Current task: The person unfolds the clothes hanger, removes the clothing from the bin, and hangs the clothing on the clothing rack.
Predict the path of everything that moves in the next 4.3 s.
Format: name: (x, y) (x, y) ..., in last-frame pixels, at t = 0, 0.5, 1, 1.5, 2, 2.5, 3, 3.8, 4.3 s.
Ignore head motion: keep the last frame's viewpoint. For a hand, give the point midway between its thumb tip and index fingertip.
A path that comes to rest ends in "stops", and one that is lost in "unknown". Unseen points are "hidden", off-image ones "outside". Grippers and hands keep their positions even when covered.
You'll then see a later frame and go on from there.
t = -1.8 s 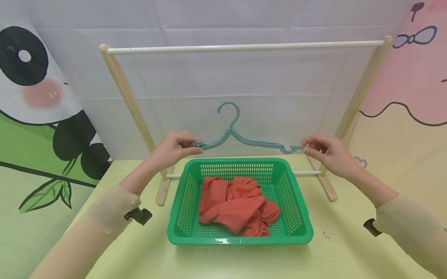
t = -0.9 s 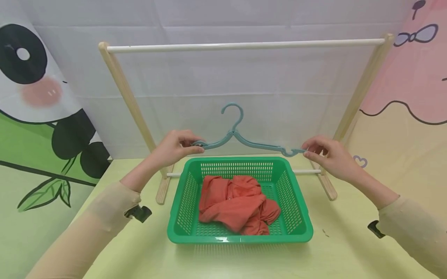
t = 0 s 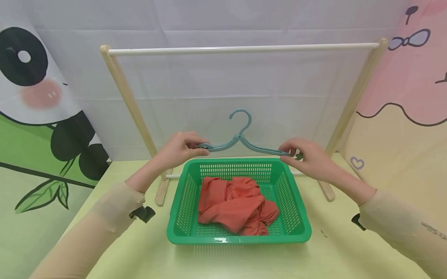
teal folding clothes hanger: (240, 136) (243, 139) (242, 142) (242, 145) (245, 142) (249, 140) (252, 135) (251, 143) (251, 143)
left hand: (205, 151) (208, 153) (208, 155) (208, 155) (206, 147) (197, 141) (191, 139) (189, 130) (195, 135)

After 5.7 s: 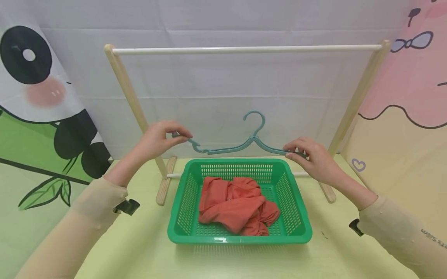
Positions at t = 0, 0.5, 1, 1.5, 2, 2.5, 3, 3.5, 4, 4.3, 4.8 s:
teal folding clothes hanger: (254, 137) (256, 137) (258, 136) (260, 134) (257, 136) (256, 140) (254, 142) (254, 143) (255, 143) (257, 144) (269, 135)
left hand: (184, 138) (184, 142) (184, 143) (185, 148) (183, 152) (182, 155) (180, 158) (181, 159) (183, 160) (185, 160) (189, 144)
right hand: (279, 154) (281, 155) (282, 154) (282, 153) (279, 155) (277, 157) (270, 159) (267, 160) (265, 159) (267, 159) (278, 153)

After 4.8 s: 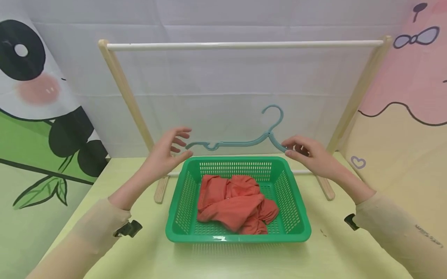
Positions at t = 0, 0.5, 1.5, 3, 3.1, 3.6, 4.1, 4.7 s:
teal folding clothes hanger: (269, 133) (278, 127) (276, 127) (274, 128) (275, 128) (277, 127) (280, 124) (280, 123)
red-orange shirt: (236, 204) (236, 204) (236, 206) (234, 206) (234, 206) (233, 202) (228, 197) (230, 205)
left hand: (187, 143) (221, 187) (230, 201) (231, 188) (231, 190) (222, 178) (198, 165) (236, 185)
right hand: (277, 152) (284, 147) (283, 146) (282, 147) (282, 147) (282, 147) (285, 143) (286, 143)

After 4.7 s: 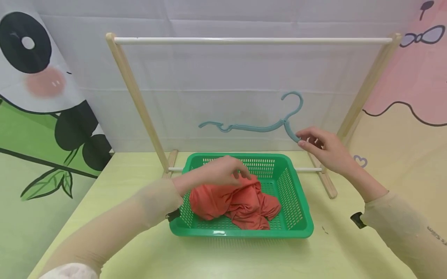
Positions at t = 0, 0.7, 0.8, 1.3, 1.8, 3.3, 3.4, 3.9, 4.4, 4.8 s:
red-orange shirt: (234, 201) (235, 203) (235, 204) (236, 194) (229, 192) (225, 195) (225, 194) (225, 193) stops
left hand: (240, 182) (247, 204) (247, 203) (241, 171) (219, 164) (224, 169) (223, 165) (221, 164) (212, 168) (210, 155)

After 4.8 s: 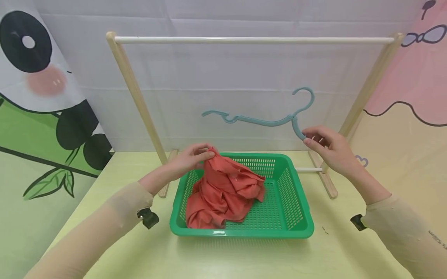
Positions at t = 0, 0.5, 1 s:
teal folding clothes hanger: (293, 117) (299, 111) (304, 110)
red-orange shirt: (223, 190) (213, 170) (217, 169)
left hand: (210, 154) (206, 114) (202, 111)
right hand: (296, 138) (301, 134) (306, 133)

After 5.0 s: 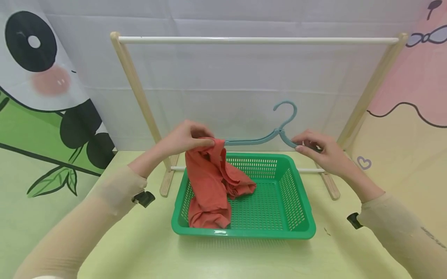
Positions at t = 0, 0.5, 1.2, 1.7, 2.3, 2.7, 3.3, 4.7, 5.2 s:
teal folding clothes hanger: (279, 130) (279, 129) (289, 114) (273, 125) (261, 128) (265, 120) (255, 127) (238, 127) (236, 122)
red-orange shirt: (213, 182) (213, 180) (210, 172) (209, 175) (206, 173) (205, 176) stops
left hand: (208, 143) (206, 139) (209, 122) (212, 129) (211, 124) (211, 132) (217, 136) (219, 140) (218, 135)
right hand: (288, 146) (287, 148) (294, 135) (282, 143) (271, 145) (274, 138) (265, 144) (248, 140) (232, 168)

